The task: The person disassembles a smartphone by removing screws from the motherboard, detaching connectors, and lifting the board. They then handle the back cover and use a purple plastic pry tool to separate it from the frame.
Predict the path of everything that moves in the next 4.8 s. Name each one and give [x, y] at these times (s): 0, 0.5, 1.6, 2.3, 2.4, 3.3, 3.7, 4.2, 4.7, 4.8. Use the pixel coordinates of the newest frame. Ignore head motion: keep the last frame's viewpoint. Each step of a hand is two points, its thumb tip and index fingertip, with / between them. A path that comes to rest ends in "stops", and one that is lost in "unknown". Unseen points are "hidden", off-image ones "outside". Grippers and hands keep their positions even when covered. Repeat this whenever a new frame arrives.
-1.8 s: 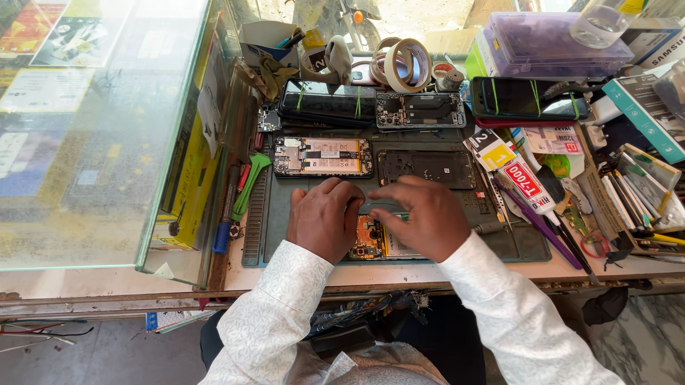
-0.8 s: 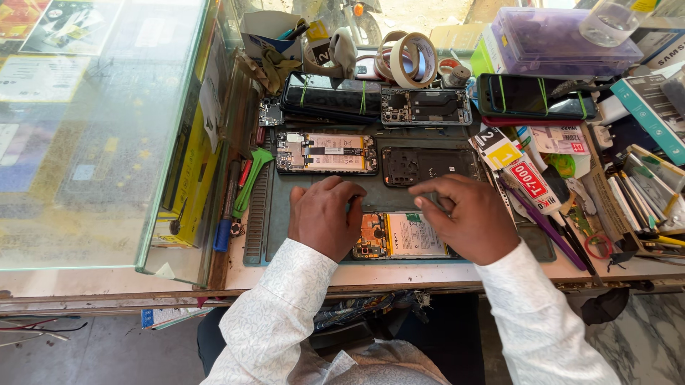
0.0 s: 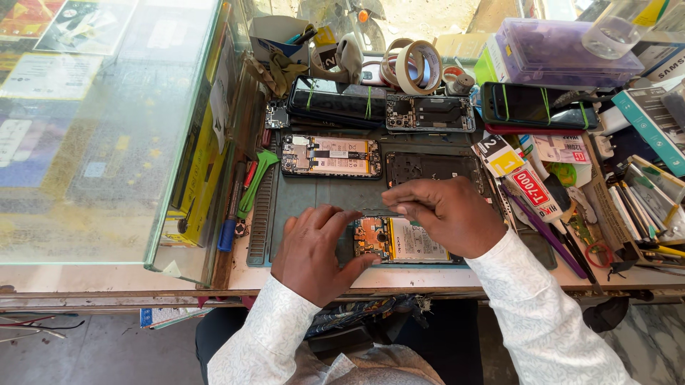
thin metal pry tool: [407, 205] [373, 219] [373, 210] [363, 211] [363, 210] [361, 211] [362, 209] [408, 199] [440, 231] [438, 234]
left hand: [374, 262]/[355, 216] [350, 231]/[344, 226] [373, 271]/[341, 242] [373, 271]/[343, 239] [374, 270]/[343, 239] [373, 269]/[350, 220] [372, 269]/[352, 218] [375, 269]/[353, 219] [377, 267]/[354, 220] [377, 270]/[356, 213]
right hand: [401, 210]/[389, 197] [369, 224]/[354, 205] [367, 215]/[361, 207] [358, 211]/[354, 208] [359, 211]/[355, 208] [359, 208]/[355, 207] [360, 207]/[355, 206] [403, 201]/[402, 198] [433, 235]/[429, 230] [433, 237]/[429, 232]

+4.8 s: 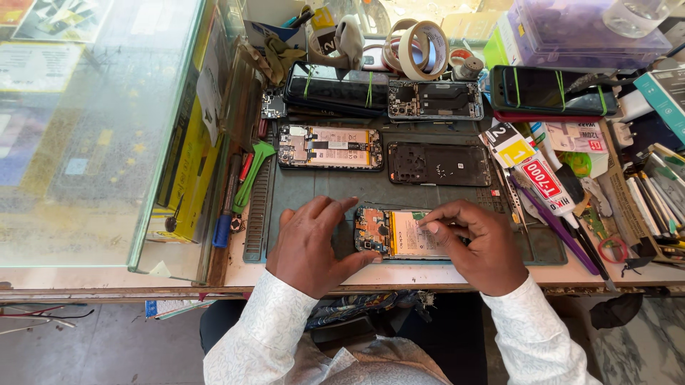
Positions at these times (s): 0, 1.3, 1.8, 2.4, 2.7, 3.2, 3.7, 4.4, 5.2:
copper-shielded phone motherboard: [371, 230] [350, 223] [325, 209] [326, 199] stops
thin metal pry tool: [439, 224] [433, 230] [432, 229] [433, 229] [432, 230] [433, 231] [436, 232] [416, 256] [415, 256]
left hand: [374, 262]/[353, 203] [355, 250]/[333, 198] [332, 236]/[304, 186] [330, 225]/[306, 179] [336, 230]/[312, 179] [371, 261]/[353, 201] [372, 263]/[355, 202] [377, 256]/[354, 202] [375, 271]/[362, 202]
right hand: [433, 227]/[429, 221] [428, 233]/[427, 224] [425, 233]/[426, 223] [426, 233]/[425, 223] [426, 233]/[426, 223] [428, 234]/[428, 224] [435, 234]/[437, 224] [429, 261]/[430, 249] [425, 261]/[427, 249]

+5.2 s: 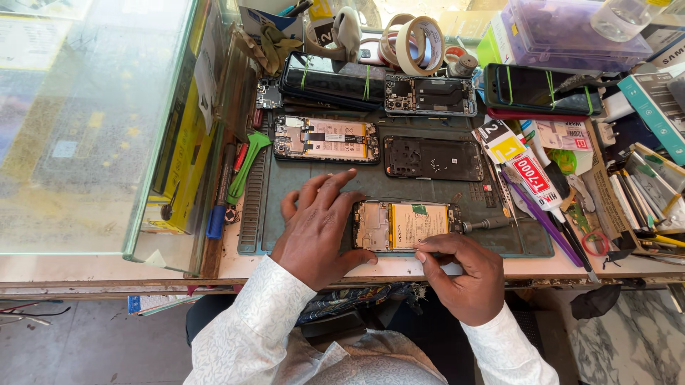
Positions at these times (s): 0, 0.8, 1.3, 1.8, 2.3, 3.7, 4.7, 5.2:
left hand: [371, 267]/[359, 197] [373, 265]/[363, 193] [374, 274]/[362, 209] [376, 267]/[362, 202] [373, 268]/[362, 204] [373, 267]/[360, 206] [403, 276]/[386, 247] [394, 261]/[386, 255]

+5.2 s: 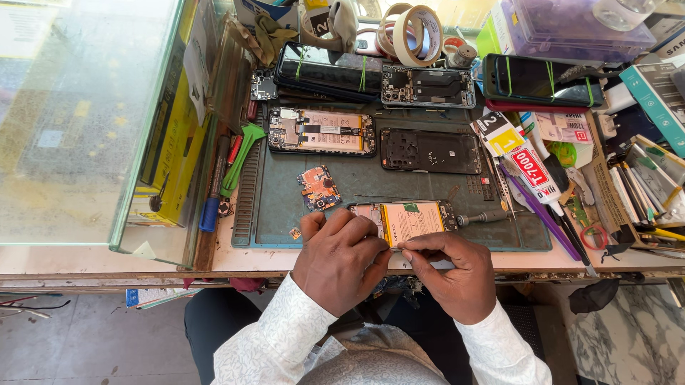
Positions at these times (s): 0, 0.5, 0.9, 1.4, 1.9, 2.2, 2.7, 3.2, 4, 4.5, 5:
thin metal pry tool: [401, 250] [400, 250] [401, 251] [400, 251] [399, 251] [399, 250] [397, 249] [397, 250] [423, 249] [422, 250] [406, 253]
left hand: [387, 256]/[378, 250] [377, 249]/[378, 243] [383, 258]/[378, 249] [382, 256]/[378, 248] [382, 252]/[376, 243] [382, 248]/[375, 243] [378, 248]/[377, 241] [372, 244]/[377, 237] [344, 249]/[342, 245] [344, 243]/[343, 241] [343, 243]/[342, 240]
right hand: [408, 256]/[408, 243] [408, 255]/[408, 244] [410, 255]/[409, 244] [406, 257]/[407, 245] [406, 255]/[407, 244] [406, 254]/[406, 243] [407, 254]/[408, 243] [408, 253]/[408, 242] [430, 251]/[431, 241] [429, 253]/[430, 243] [416, 264]/[417, 254]

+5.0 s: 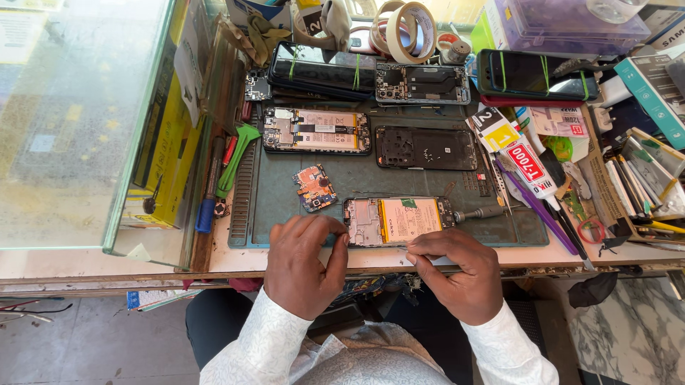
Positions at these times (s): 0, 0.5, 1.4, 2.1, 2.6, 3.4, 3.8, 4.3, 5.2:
tiny flex cable part: hidden hidden hidden hidden [347, 243] [369, 285] [372, 286] [372, 293] [366, 294]
left hand: [341, 240]/[340, 237] [340, 244]/[342, 239] [340, 244]/[341, 240] [340, 244]/[341, 240] [339, 246]/[340, 241] [369, 304]/[363, 289] [356, 302]/[346, 286] [362, 294]/[365, 289] [355, 286]/[355, 298]
right hand: [415, 260]/[416, 250] [409, 257]/[410, 249] [408, 257]/[408, 251] [405, 258]/[407, 251] [413, 261]/[417, 255] [377, 301]/[373, 285] [391, 290]/[384, 281] [386, 298]/[381, 290] [376, 301]/[374, 289]

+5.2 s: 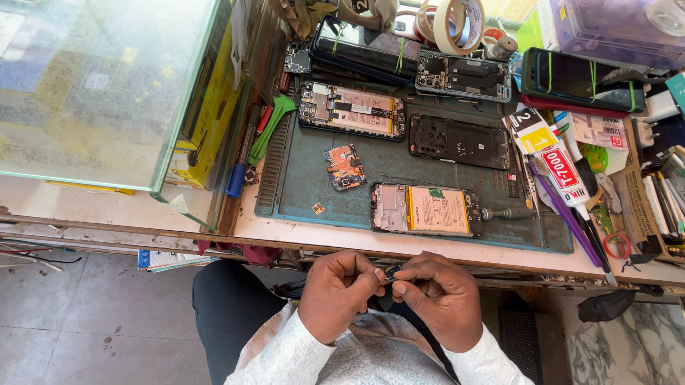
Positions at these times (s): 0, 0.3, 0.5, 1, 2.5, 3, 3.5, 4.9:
left hand: [380, 272]/[378, 283] [375, 271]/[377, 281] [377, 268]/[379, 284] [378, 268]/[381, 283] [378, 271]/[385, 281] [385, 276]/[388, 284] [380, 271]/[384, 279] [383, 278]/[382, 264]

